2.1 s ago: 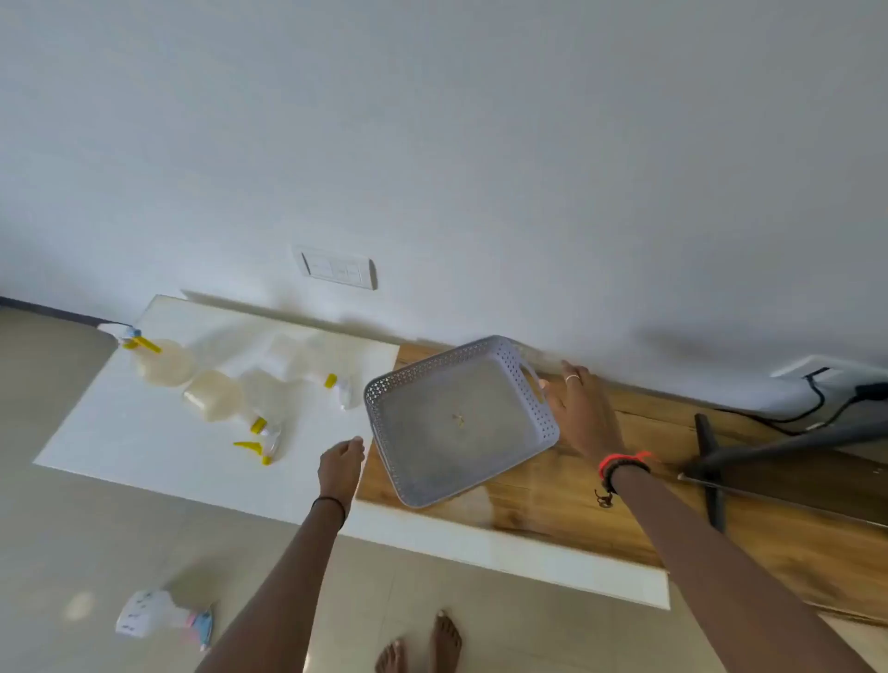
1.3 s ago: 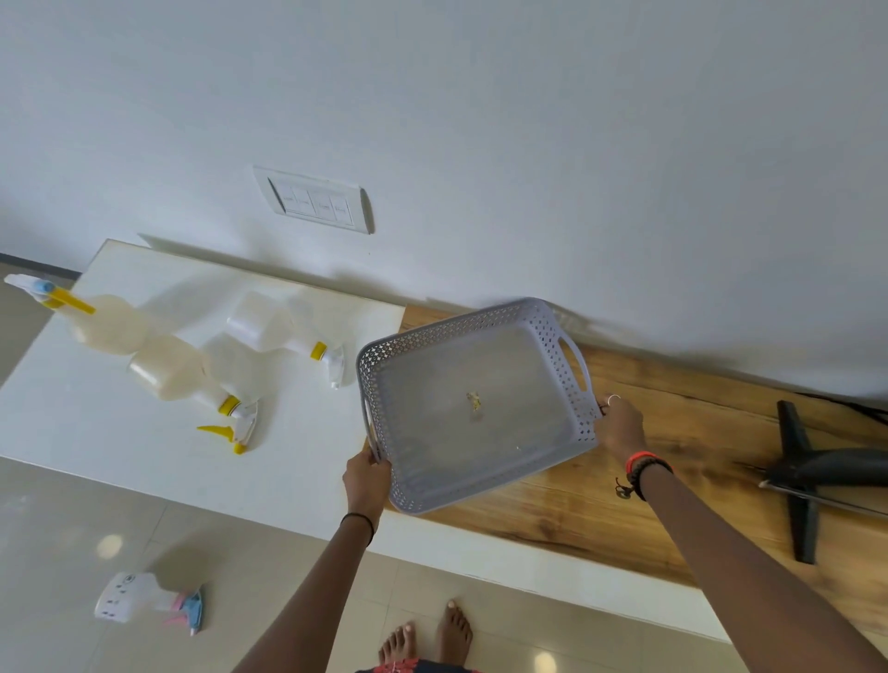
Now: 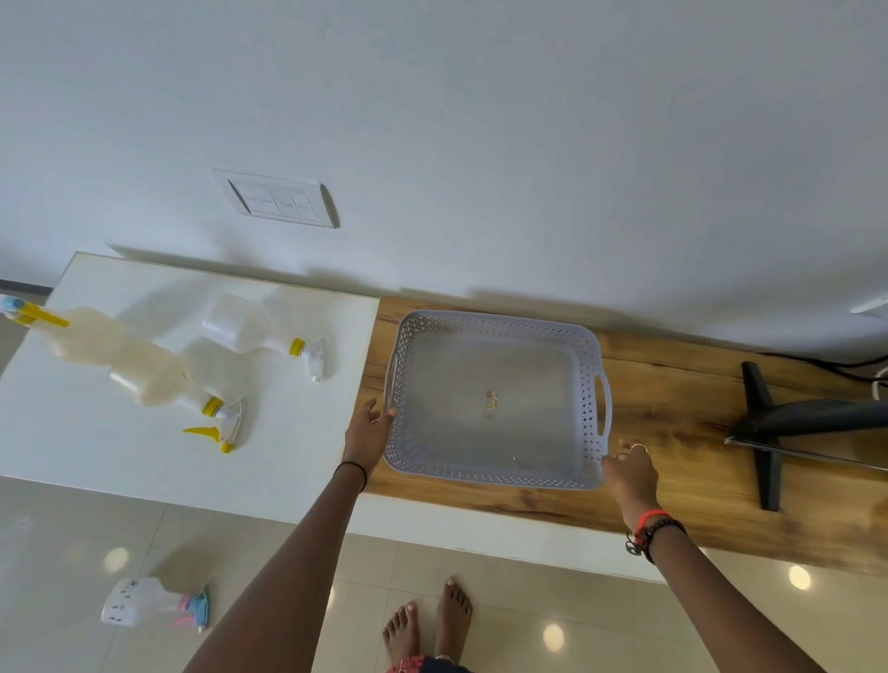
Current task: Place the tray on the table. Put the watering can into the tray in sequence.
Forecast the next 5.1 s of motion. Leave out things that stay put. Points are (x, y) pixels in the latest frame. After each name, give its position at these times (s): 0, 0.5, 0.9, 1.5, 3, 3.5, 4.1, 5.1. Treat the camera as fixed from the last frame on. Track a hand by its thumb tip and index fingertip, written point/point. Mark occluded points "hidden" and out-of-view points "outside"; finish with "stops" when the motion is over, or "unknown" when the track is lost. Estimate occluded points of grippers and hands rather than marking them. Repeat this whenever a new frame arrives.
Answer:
spray bottle with yellow nozzle and trigger: (160, 380) (160, 380) (160, 380) (160, 380) (292, 382) (438, 369) (447, 354) (446, 352)
left hand: (388, 411)/(376, 401) (262, 431)/(265, 424) (132, 443)/(137, 438) (136, 402)/(83, 373) (270, 400)/(276, 393) (422, 384)/(412, 357) (429, 365)/(431, 355) (391, 366)/(391, 352)
right hand: (612, 462)/(622, 445) (527, 390)/(547, 365) (350, 376)/(362, 359) (184, 369)/(203, 363) (355, 381)/(336, 368) (429, 407)/(450, 362) (439, 383)/(463, 334) (436, 406)/(473, 399)

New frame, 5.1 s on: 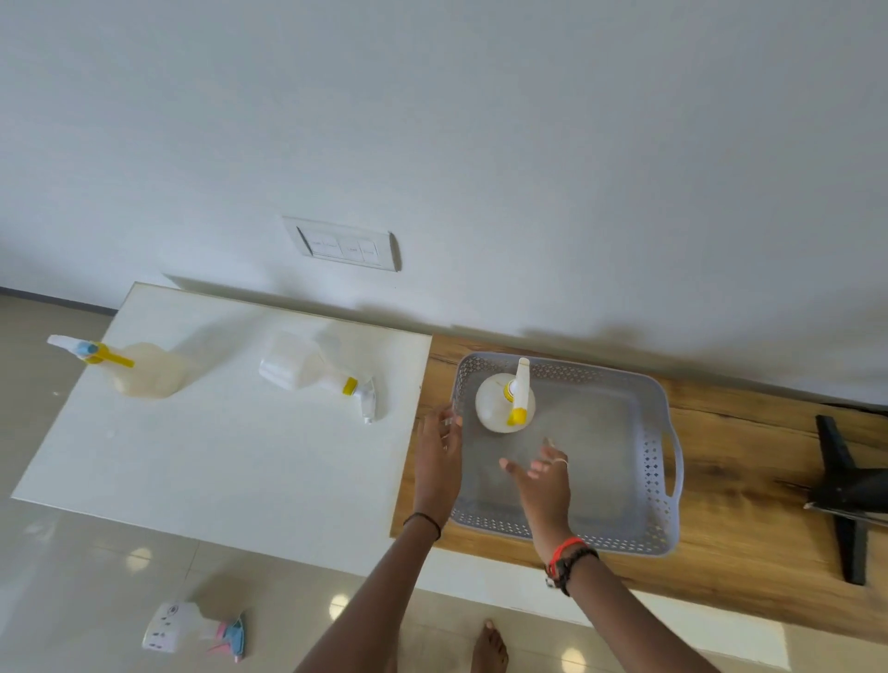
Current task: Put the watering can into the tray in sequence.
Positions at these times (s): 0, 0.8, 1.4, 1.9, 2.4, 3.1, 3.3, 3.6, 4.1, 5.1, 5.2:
spray bottle with white head and yellow collar: (302, 366) (302, 366) (304, 384) (323, 447) (428, 507) (595, 453) (594, 428) (586, 419) stops
left hand: (456, 421)/(454, 404) (288, 400)/(289, 338) (269, 413)/(289, 357) (316, 490)/(297, 419) (441, 569)/(403, 479) (612, 500)/(572, 425) (608, 473)/(572, 410) (604, 460)/(567, 404) (606, 454)/(564, 399) (457, 528)/(458, 516) (411, 539)/(414, 527)
right hand: (499, 462)/(534, 452) (339, 388)/(346, 369) (351, 394)/(336, 385) (373, 407)/(362, 411) (485, 518)/(470, 481) (615, 496)/(622, 436) (611, 465)/(619, 413) (604, 450)/(612, 402) (609, 448)/(614, 400) (535, 529)/(537, 508) (505, 529)/(507, 509)

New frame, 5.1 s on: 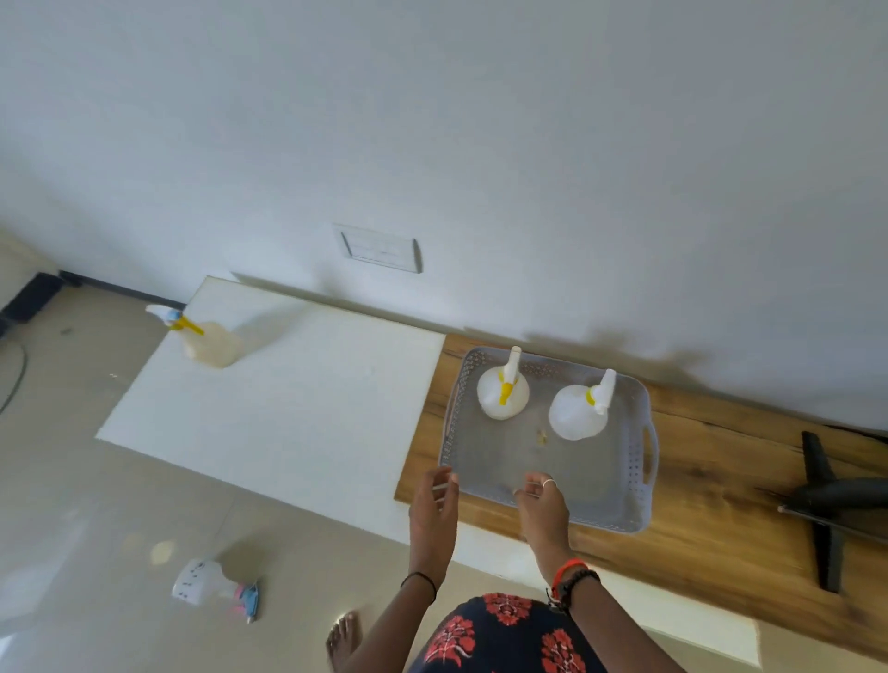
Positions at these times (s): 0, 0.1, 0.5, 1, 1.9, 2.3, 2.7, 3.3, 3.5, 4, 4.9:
spray bottle with blue nozzle and yellow trigger: (205, 340) (205, 340) (205, 340) (205, 340) (223, 352) (254, 366) (339, 406) (475, 450) (492, 451) (495, 459) (496, 461)
left hand: (447, 477)/(448, 470) (408, 482)/(411, 475) (254, 454)/(257, 449) (178, 387)/(154, 381) (228, 361)/(199, 340) (255, 383)/(228, 349) (334, 435)/(318, 380) (467, 489)/(456, 420) (488, 490)/(480, 422) (490, 497)/(485, 432) (485, 487)/(484, 433)
right hand: (515, 490)/(520, 477) (488, 487)/(493, 473) (351, 437)/(361, 429) (246, 362)/(250, 359) (234, 356)/(235, 335) (259, 357)/(272, 355) (346, 390)/(358, 388) (495, 451)/(495, 444) (514, 456)/(512, 448) (515, 466)/(511, 459) (516, 470)/(515, 460)

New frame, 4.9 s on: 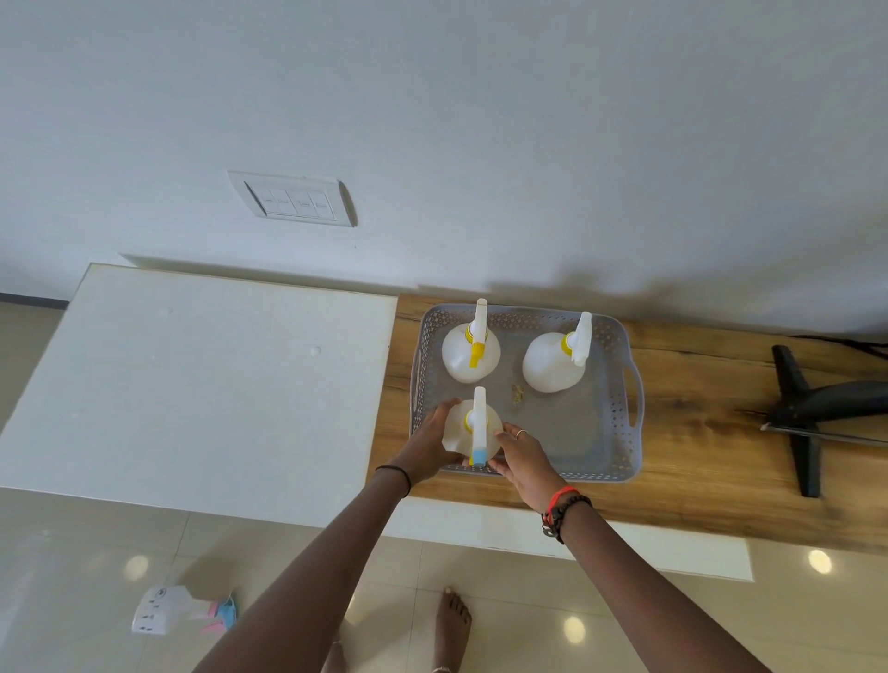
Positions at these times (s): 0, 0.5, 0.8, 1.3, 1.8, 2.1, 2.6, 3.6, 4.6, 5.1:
spray bottle with pink and blue head: (173, 611) (173, 611) (173, 611) (173, 611) (173, 611) (173, 611) (152, 623) outside outside outside
left hand: (466, 461)/(457, 402) (465, 465)/(451, 408) (415, 491)/(402, 451) (150, 658)/(140, 625) outside outside (155, 611)/(137, 609) (99, 664)/(96, 646) outside unknown
right hand: (497, 436)/(494, 424) (512, 446)/(503, 440) (506, 489)/(495, 485) (309, 581)/(306, 580) outside/(147, 669) (138, 651)/(150, 645) (182, 591)/(185, 587) (141, 649)/(140, 634) outside unknown

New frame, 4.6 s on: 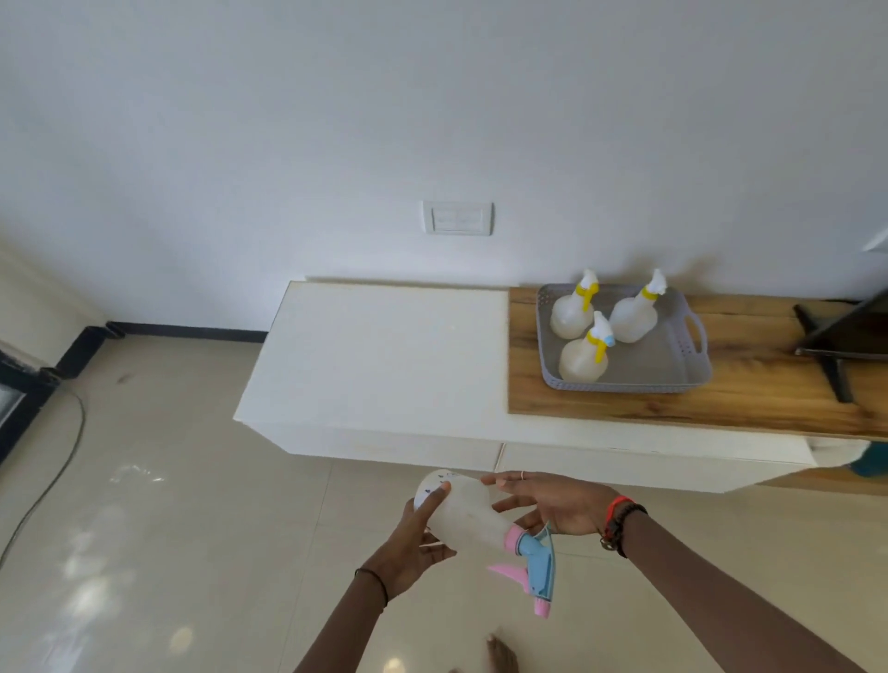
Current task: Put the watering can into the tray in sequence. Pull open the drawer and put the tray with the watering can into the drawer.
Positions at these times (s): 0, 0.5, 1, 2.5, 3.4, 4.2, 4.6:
spray bottle with pink and blue head: (472, 518) (590, 452) (698, 392) (649, 357) stops

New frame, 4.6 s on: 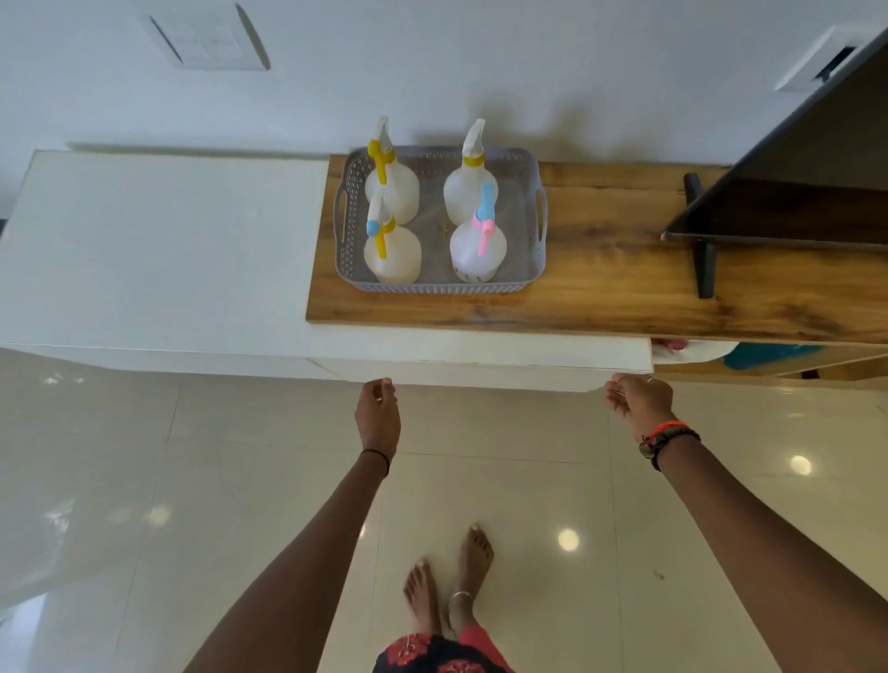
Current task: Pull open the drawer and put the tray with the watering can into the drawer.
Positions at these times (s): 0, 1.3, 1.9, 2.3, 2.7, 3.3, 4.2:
white drawer: (479, 376) (476, 374) (479, 376) (478, 388) (474, 392) (471, 397) (468, 441)
left hand: (385, 380)/(392, 384) (345, 381)/(319, 365) (334, 389)/(318, 368) (338, 401)/(330, 374) (396, 389)/(401, 367) (396, 390)/(399, 385) (389, 463)/(394, 457)
right hand: (617, 381)/(614, 381) (624, 381)/(626, 368) (641, 385)/(652, 367) (620, 401)/(646, 388) (533, 403)/(531, 379) (519, 405)/(519, 393) (516, 469)/(515, 459)

